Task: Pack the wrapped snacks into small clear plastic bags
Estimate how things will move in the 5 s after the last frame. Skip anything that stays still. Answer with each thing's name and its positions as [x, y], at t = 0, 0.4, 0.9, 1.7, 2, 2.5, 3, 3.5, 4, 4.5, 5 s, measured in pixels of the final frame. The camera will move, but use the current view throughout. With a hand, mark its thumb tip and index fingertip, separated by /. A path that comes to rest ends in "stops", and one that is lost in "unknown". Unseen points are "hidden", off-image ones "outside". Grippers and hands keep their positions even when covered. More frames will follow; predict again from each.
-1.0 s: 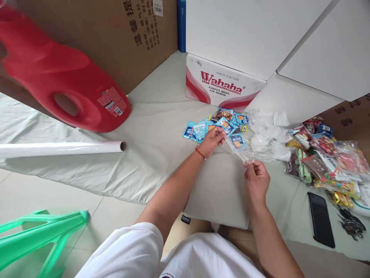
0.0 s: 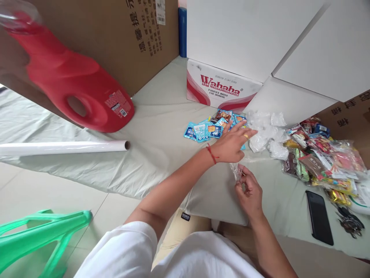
clear plastic sheet: [238, 170] [241, 171] [232, 171] [224, 181] [222, 190] [227, 189] [222, 186] [225, 188] [218, 179] [223, 184] [220, 182]
left hand: [238, 153]/[258, 140] [240, 161]/[238, 164] [220, 153]/[217, 161] [195, 156]/[194, 167] [189, 165]/[185, 175] [210, 173]/[207, 176] [199, 167]/[192, 163] [211, 177]/[213, 176] [209, 166]/[207, 154] [198, 162]/[197, 150] [191, 155]/[194, 147]
right hand: [237, 183]/[237, 185] [245, 193]/[244, 194] [255, 194]/[251, 188] [246, 160]/[246, 166] [244, 164]/[244, 174] [243, 162]/[243, 172] unknown

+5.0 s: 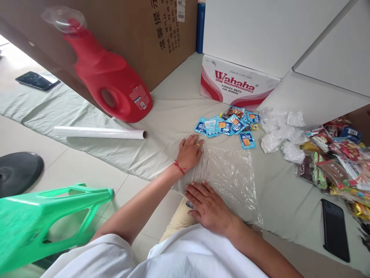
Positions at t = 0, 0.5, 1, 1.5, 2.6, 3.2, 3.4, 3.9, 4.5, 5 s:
clear plastic sheet: [225, 176] [227, 177] [222, 181] [222, 181] [222, 181] [222, 181] [222, 181] [222, 181] [222, 181] [216, 166]
red-brown wrapped snack: [236, 112] [236, 112] [236, 112] [236, 112] [243, 132] [223, 174] stops
blue snack packet: [234, 121] [234, 121] [234, 121] [248, 115] [235, 111] stops
left hand: [200, 149]/[203, 141] [213, 156]/[214, 153] [217, 161]/[216, 149] [216, 161]/[216, 149] [215, 160]/[216, 149] [213, 158]/[216, 149] [213, 158]/[217, 149] [212, 158]/[216, 150] [205, 160]/[212, 155] [199, 197]/[203, 170]
right hand: [189, 213]/[183, 193] [188, 221]/[183, 199] [243, 137]/[241, 136] [250, 118]/[251, 117] [241, 134]/[239, 130] [227, 183]/[226, 165] [224, 180]/[219, 168] [227, 192]/[225, 175] [243, 206]/[235, 203] [231, 157]/[230, 160]

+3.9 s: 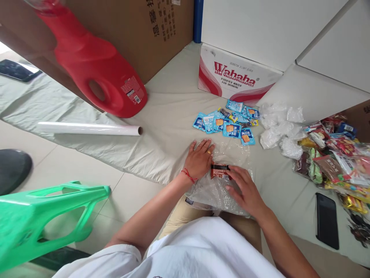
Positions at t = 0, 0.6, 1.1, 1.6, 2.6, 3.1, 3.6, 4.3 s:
clear plastic sheet: [220, 178] [220, 178] [216, 163] [218, 160] [211, 170] [223, 171] [228, 169] [225, 162]
red-brown wrapped snack: [220, 171] [220, 170] [220, 170] [220, 170] [218, 171] [222, 169] [230, 169] [224, 161]
left hand: [212, 155]/[216, 146] [205, 156]/[212, 152] [198, 194]/[202, 167] [181, 155]/[181, 151] [186, 165]/[193, 165] [213, 168]/[215, 166] [218, 171]/[220, 172] [229, 183]/[235, 177]
right hand: [227, 188]/[225, 171] [242, 202]/[235, 199] [231, 154]/[230, 157] [240, 141]/[238, 141] [223, 185]/[209, 177] [218, 186]/[208, 176] unknown

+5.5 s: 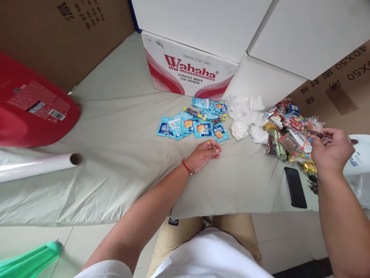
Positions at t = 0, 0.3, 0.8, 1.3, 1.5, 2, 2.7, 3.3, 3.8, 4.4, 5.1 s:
clear plastic sheet: [315, 134] [303, 125] [289, 130] stops
red-brown wrapped snack: [317, 136] [301, 126] [289, 130] stops
clear plastic sheet: [239, 130] [239, 130] [239, 130] [236, 124] [231, 135] [219, 147] [217, 148] [223, 146] [218, 140] [223, 140] [216, 154]
left hand: [220, 150]/[218, 147] [222, 152]/[219, 149] [208, 145]/[208, 138] [210, 149]/[207, 147] [216, 143]/[214, 141] [216, 144]/[209, 145] [214, 141]/[205, 146] [219, 153]/[214, 136] [202, 133]/[198, 133] [212, 152]/[205, 150] [221, 150]/[215, 149]
right hand: [313, 136]/[320, 131] [296, 136]/[292, 133] [259, 155]/[258, 157] [244, 128]/[243, 130] [232, 139]/[233, 142] [227, 148]/[223, 147] [226, 149]/[226, 150] [234, 144]/[234, 146] [237, 144]/[237, 145] [223, 149]/[234, 133] [220, 154]/[216, 151]

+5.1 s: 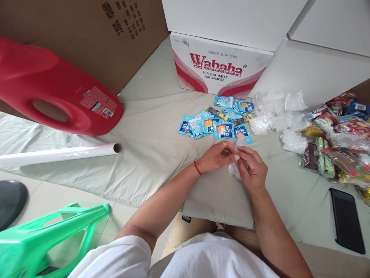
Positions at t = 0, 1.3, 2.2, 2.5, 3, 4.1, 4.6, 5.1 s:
clear plastic sheet: [235, 158] [240, 140] [243, 155] [249, 160] [252, 172] [247, 169] [251, 168] [253, 163]
left hand: [240, 156]/[234, 153] [213, 127]/[214, 128] [226, 143]/[222, 143] [220, 134]/[215, 137] [224, 139]/[220, 144] [230, 149]/[227, 148] [221, 145]/[218, 145] [220, 151]/[219, 150]
right hand: [239, 158]/[234, 155] [242, 158]/[240, 156] [273, 163]/[272, 162] [292, 172]/[293, 175] [293, 179]/[296, 175] [267, 176]/[268, 177] [289, 188]/[292, 187] [297, 158]/[290, 150]

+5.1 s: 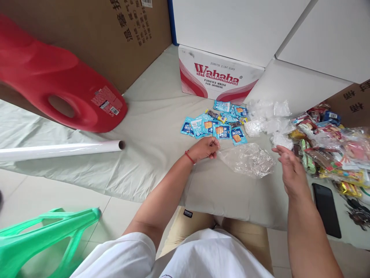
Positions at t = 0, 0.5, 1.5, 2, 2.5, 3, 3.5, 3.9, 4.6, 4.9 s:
clear plastic sheet: [249, 160] [243, 161] [240, 178] [237, 178] [244, 181] [243, 180] [237, 184] [233, 184] stops
yellow and dark snack bar: [214, 115] [214, 115] [214, 115] [214, 115] [214, 115] [214, 115] [214, 115] [214, 115] [214, 115] [223, 106]
left hand: [219, 149]/[218, 148] [219, 147]/[217, 145] [224, 162]/[230, 166] [228, 168]/[231, 166] [221, 182]/[225, 169] [223, 177]/[225, 171] [229, 156]/[229, 146] [227, 154]/[228, 145] [225, 153]/[227, 144] [226, 152]/[227, 142]
right hand: [285, 153]/[279, 149] [246, 187]/[241, 186] [223, 204]/[221, 203] [254, 176]/[254, 179] [268, 168]/[271, 168] [212, 192]/[209, 176] [220, 238]/[210, 231] [245, 130]/[238, 123] [220, 114]/[221, 110] [225, 113]/[225, 107]

